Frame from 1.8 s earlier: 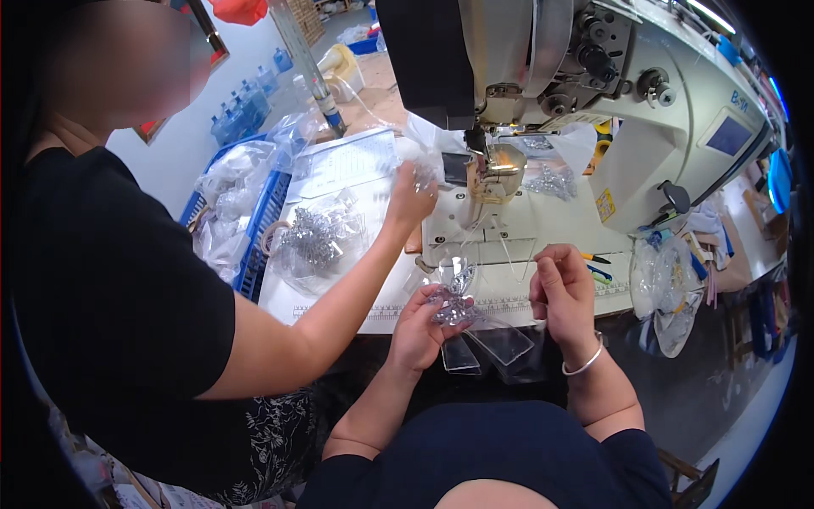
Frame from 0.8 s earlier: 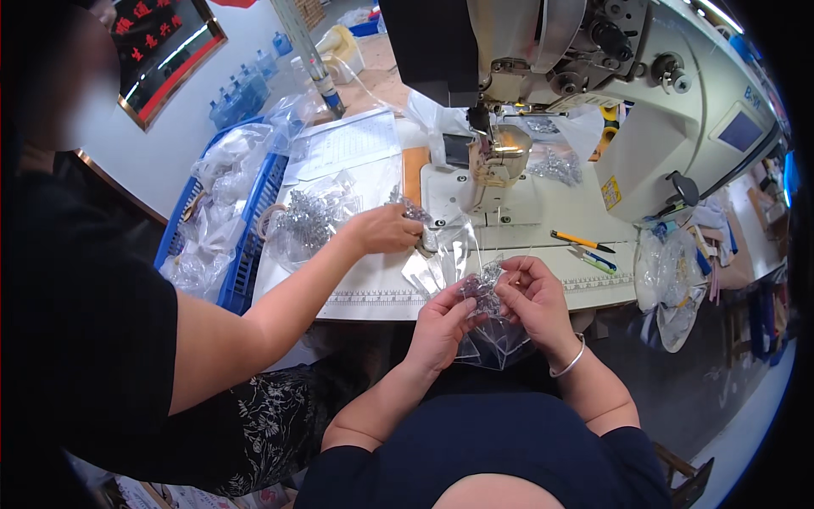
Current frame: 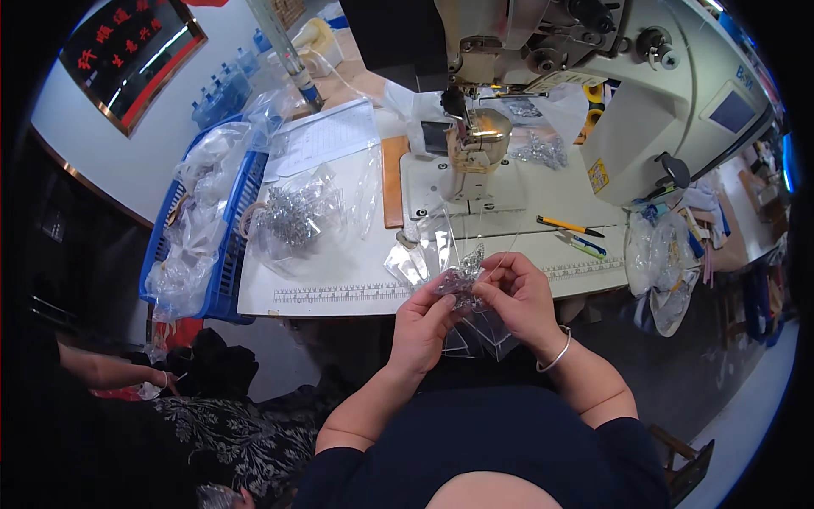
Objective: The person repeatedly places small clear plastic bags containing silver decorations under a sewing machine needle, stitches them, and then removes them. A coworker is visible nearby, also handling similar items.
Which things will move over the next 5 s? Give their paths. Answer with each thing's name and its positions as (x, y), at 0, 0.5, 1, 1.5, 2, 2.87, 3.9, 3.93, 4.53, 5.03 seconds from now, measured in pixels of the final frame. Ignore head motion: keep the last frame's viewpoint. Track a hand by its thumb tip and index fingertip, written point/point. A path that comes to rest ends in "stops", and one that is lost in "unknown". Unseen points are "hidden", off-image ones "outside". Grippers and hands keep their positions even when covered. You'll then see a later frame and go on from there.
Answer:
left hand: (451, 297)/(454, 272) (451, 299)/(455, 274) (452, 302)/(453, 275) (449, 304)/(450, 278) (446, 304)/(443, 279) (444, 290)/(438, 275) (424, 285)/(440, 274) (422, 284)/(441, 274) (419, 284)/(443, 279) (452, 299)/(443, 278)
right hand: (478, 287)/(482, 266) (476, 289)/(483, 272) (475, 292)/(484, 274) (469, 292)/(480, 277) (463, 290)/(471, 274) (460, 281)/(465, 282) (463, 283)/(466, 280) stops

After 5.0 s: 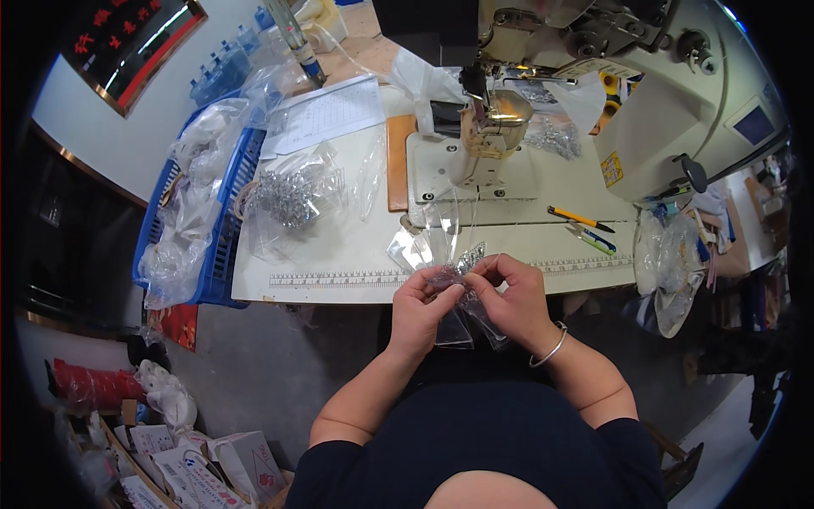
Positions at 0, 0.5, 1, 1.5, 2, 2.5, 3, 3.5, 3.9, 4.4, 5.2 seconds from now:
clear plastic piece with silver decoration: (458, 279) (462, 275) (459, 266) (460, 262) (476, 246) (487, 158) (476, 136) (474, 135) (468, 136) (470, 135) (446, 258)
yellow and black pen: (580, 219) (580, 219) (580, 219) (580, 219) (580, 219) hidden hidden hidden hidden hidden (573, 196)
left hand: (458, 290)/(449, 267) (461, 285)/(454, 264) (459, 273)/(453, 253) (465, 270)/(457, 253) (477, 263)/(482, 236) (482, 142)/(484, 148) (463, 92)/(471, 98) (461, 54)/(476, 86) (455, 51)/(472, 89) (455, 68)/(467, 98) (436, 265)/(430, 240)
right hand: (472, 278)/(477, 275) (494, 263)/(498, 225) (479, 271)/(483, 255) (477, 266)/(483, 254) (502, 233)/(507, 233) (518, 140)/(521, 146) (500, 112)/(512, 134) (502, 117)/(503, 127) (499, 117)/(504, 126) (500, 117)/(499, 123) (577, 212)/(577, 199)

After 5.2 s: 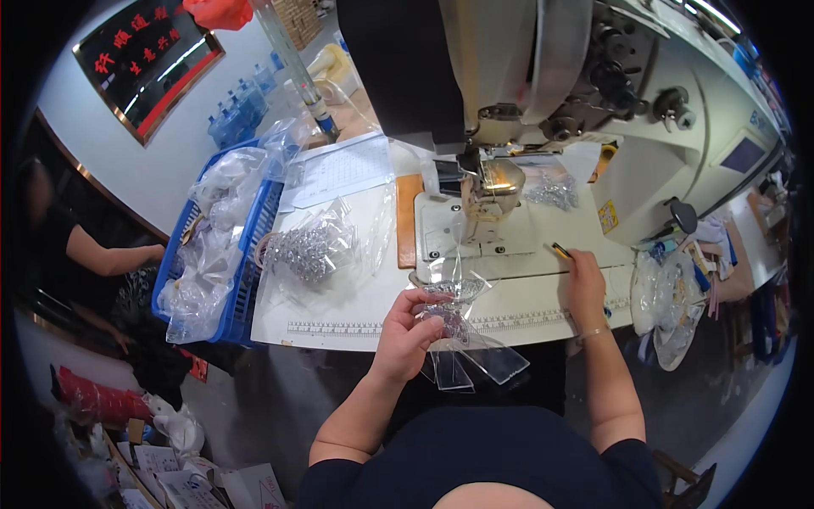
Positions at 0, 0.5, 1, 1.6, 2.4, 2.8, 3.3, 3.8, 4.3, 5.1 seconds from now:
clear plastic piece with silver decoration: (448, 314) (457, 318) (457, 331) (460, 334) (458, 323) (458, 332) (456, 345) (457, 339) (455, 333) (428, 292)
green and blue thread snips: (590, 295) (595, 295) (488, 325) (482, 324) (498, 335) (490, 334) (487, 345) (489, 342) (503, 347) (548, 307)
left hand: (439, 321)/(433, 298) (446, 324)/(441, 304) (447, 338)/(439, 317) (447, 340)/(439, 319) (441, 346)/(452, 337) (437, 350)/(449, 345) (434, 351)/(443, 350) (438, 346)/(445, 347) (426, 329)/(426, 326) (414, 304)/(405, 280)
right hand: (573, 261)/(574, 250) (596, 300)/(597, 291) (488, 326)/(493, 308) (486, 323)/(491, 310) (505, 339)/(510, 325) (494, 336)/(497, 326) (491, 343)/(492, 331) (491, 340)/(490, 329) (489, 341)/(480, 325) (487, 305)/(488, 275)

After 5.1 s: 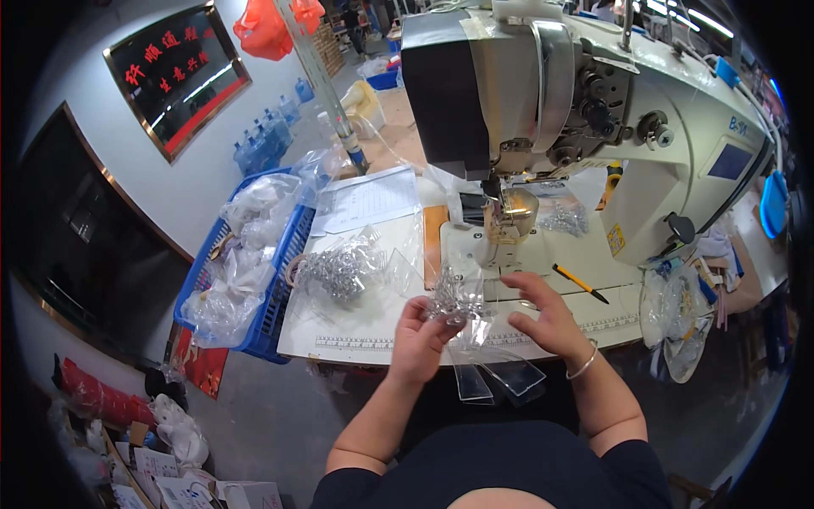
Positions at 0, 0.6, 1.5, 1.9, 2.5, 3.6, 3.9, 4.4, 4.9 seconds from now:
clear plastic piece with silver decoration: (454, 305) (462, 305) (472, 322) (474, 323) (480, 326) (478, 328) (475, 323) stops
left hand: (441, 317)/(433, 294) (454, 319)/(449, 290) (456, 323)/(466, 296) (454, 323)/(470, 300) (453, 324)/(473, 303) (457, 328)/(476, 305) (477, 333)/(469, 305) (464, 331)/(461, 306) (468, 325)/(463, 302)
right hand: (507, 316)/(508, 290) (499, 298)/(497, 281) (472, 317)/(473, 298) (476, 327)/(471, 296) (485, 327)/(485, 314) (485, 325)/(486, 314) (483, 319)/(485, 308) (496, 313)/(487, 322) (485, 328)/(492, 320)

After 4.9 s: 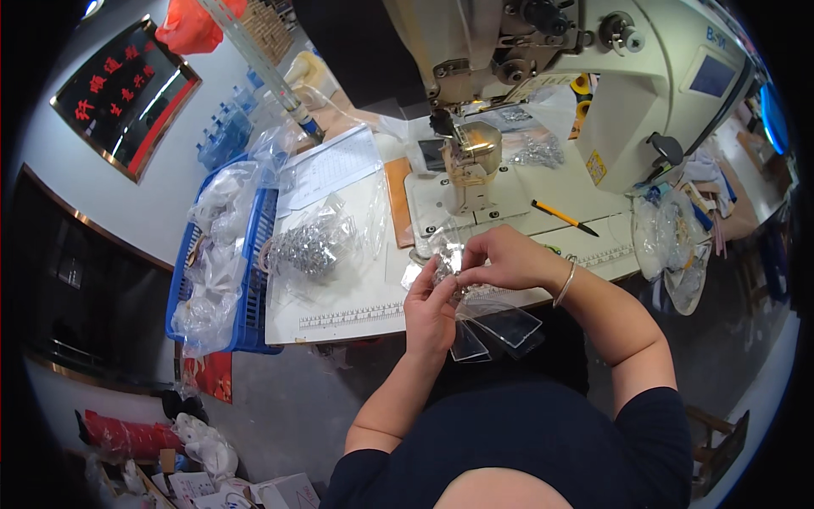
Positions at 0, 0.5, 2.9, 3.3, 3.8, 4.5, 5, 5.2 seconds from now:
clear plastic piece with silver decoration: (452, 276) (452, 281) (465, 274) (494, 242) (487, 194) (480, 207) (477, 224) (479, 225)
left hand: (448, 281)/(439, 256) (412, 275)/(444, 258) (458, 287)/(451, 256) (482, 262)/(506, 219) (465, 206)/(464, 185) (467, 228)/(460, 222) (468, 242)/(481, 184) (464, 239)/(475, 214)
right hand: (466, 282)/(473, 271) (473, 280)/(479, 273) (480, 266)/(485, 267) (510, 234)/(515, 231) (503, 184)/(509, 184) (495, 189)/(503, 188) (496, 213)/(501, 211) (494, 210)/(500, 211)

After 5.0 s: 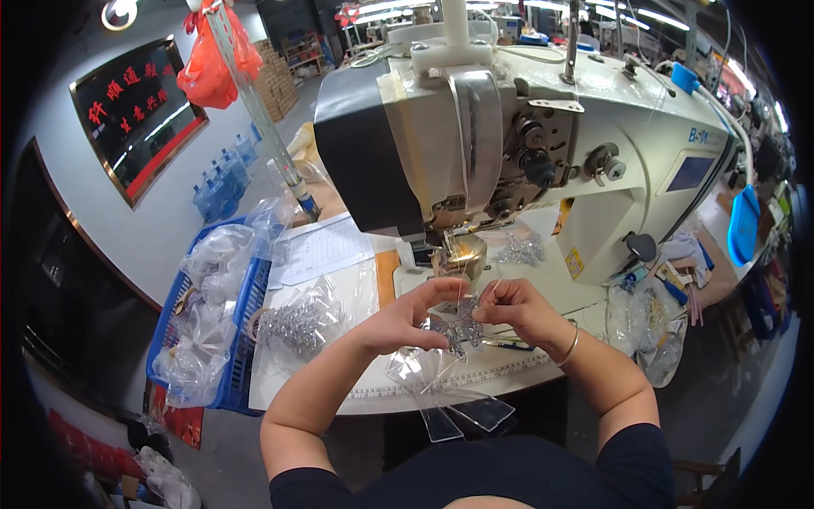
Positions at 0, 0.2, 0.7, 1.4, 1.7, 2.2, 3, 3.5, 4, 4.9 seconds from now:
clear plastic piece with silver decoration: (459, 326) (461, 324) (453, 271) (448, 265) (450, 264) (450, 265) (448, 268) (460, 347) (416, 372) (424, 377)
green and blue thread snips: (510, 342) (510, 342) (510, 342) (510, 342) (510, 342) (510, 342) (510, 342) (506, 342) (502, 342) (487, 349)
left hand: (449, 343)/(465, 289) (446, 337)/(457, 313) (438, 266)/(439, 256) (429, 257)/(440, 196) (431, 241)/(441, 177) (434, 236)/(441, 179) (432, 241)/(440, 199) (461, 371)/(460, 332) (408, 376)/(419, 358) (422, 391)/(428, 366)
right hand: (476, 316)/(482, 314) (475, 313)/(481, 313) (463, 257)/(474, 261) (463, 246)/(471, 245) (466, 246)/(469, 239) (468, 247)/(471, 242) (462, 245)/(471, 243) (474, 324)/(475, 330) (519, 355)/(518, 340) (465, 356)/(461, 343)

